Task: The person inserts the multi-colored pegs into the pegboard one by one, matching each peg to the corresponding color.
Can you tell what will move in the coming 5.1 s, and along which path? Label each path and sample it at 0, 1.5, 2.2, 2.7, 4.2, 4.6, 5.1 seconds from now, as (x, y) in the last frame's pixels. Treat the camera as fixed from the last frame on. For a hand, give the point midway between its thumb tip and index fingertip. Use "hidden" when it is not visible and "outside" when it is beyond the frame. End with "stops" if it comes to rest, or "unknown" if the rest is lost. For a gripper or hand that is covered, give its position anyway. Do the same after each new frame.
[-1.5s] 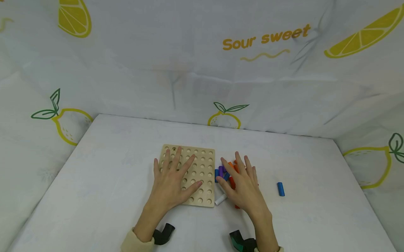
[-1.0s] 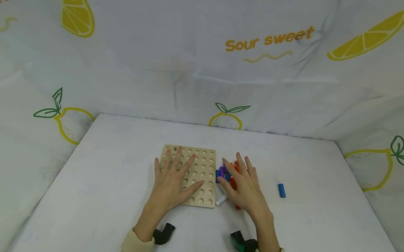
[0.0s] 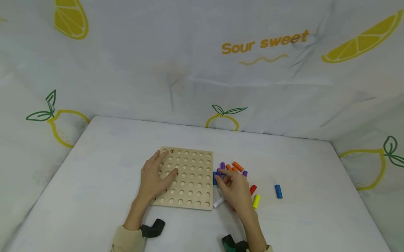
blue peg: (215, 178) (220, 174) (207, 147) (197, 148) (195, 150) stops
right hand: (221, 175) (222, 174) (211, 149) (200, 149) stops

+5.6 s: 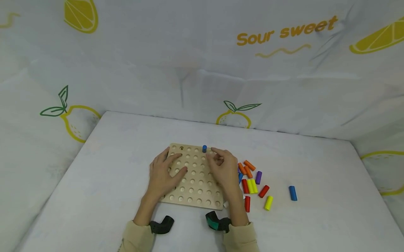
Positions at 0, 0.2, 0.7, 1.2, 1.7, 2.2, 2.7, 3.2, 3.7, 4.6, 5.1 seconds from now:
blue peg: (241, 178) (241, 178) (241, 178) (241, 178) (238, 179) (237, 177) (235, 176) (235, 176) (230, 167) (221, 148) (214, 146)
right hand: (213, 152) (220, 154) (237, 167) (244, 177) (243, 181) (241, 180) (239, 179) (239, 178) (233, 168) (224, 150) (217, 147)

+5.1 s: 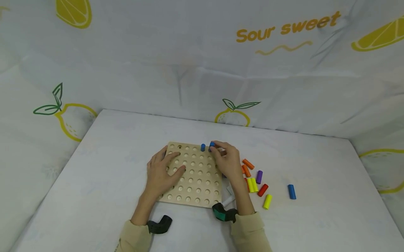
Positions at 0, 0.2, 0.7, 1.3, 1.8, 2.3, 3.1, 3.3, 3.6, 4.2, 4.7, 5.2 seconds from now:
right hand: (216, 145) (215, 146) (215, 147) (214, 148) (215, 148) (224, 151) (252, 160) (258, 163) (268, 165) (291, 174) (298, 184) (297, 189)

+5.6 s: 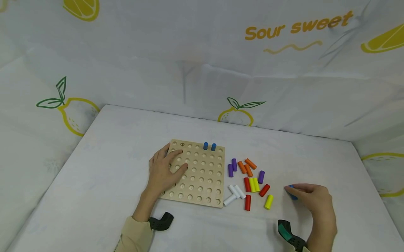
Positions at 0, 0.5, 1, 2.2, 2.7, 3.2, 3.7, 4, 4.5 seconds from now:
blue peg: (292, 193) (286, 183) (285, 183) (279, 172) (262, 159) (246, 149) (231, 144) (228, 145) (223, 147)
right hand: (296, 190) (290, 184) (289, 184) (283, 174) (266, 161) (248, 151) (234, 146) (232, 146) (227, 147)

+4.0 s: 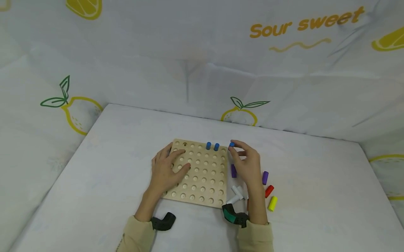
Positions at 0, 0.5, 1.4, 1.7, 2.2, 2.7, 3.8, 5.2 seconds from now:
purple peg: (234, 172) (234, 172) (234, 172) (234, 172) (234, 172) (234, 172) (233, 171) (231, 163)
right hand: (236, 146) (230, 147) (229, 149) (228, 149) (228, 149) (235, 148) (238, 169) (235, 166)

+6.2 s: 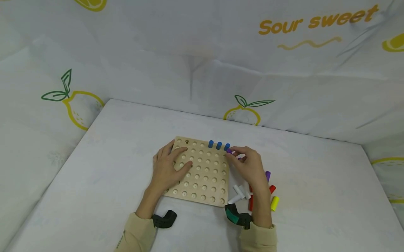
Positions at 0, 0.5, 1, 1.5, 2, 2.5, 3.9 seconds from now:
purple peg: (230, 152) (223, 149) (213, 148) (210, 151) stops
right hand: (232, 153) (225, 152) (216, 150) (212, 152) (212, 153) (213, 153) (244, 155)

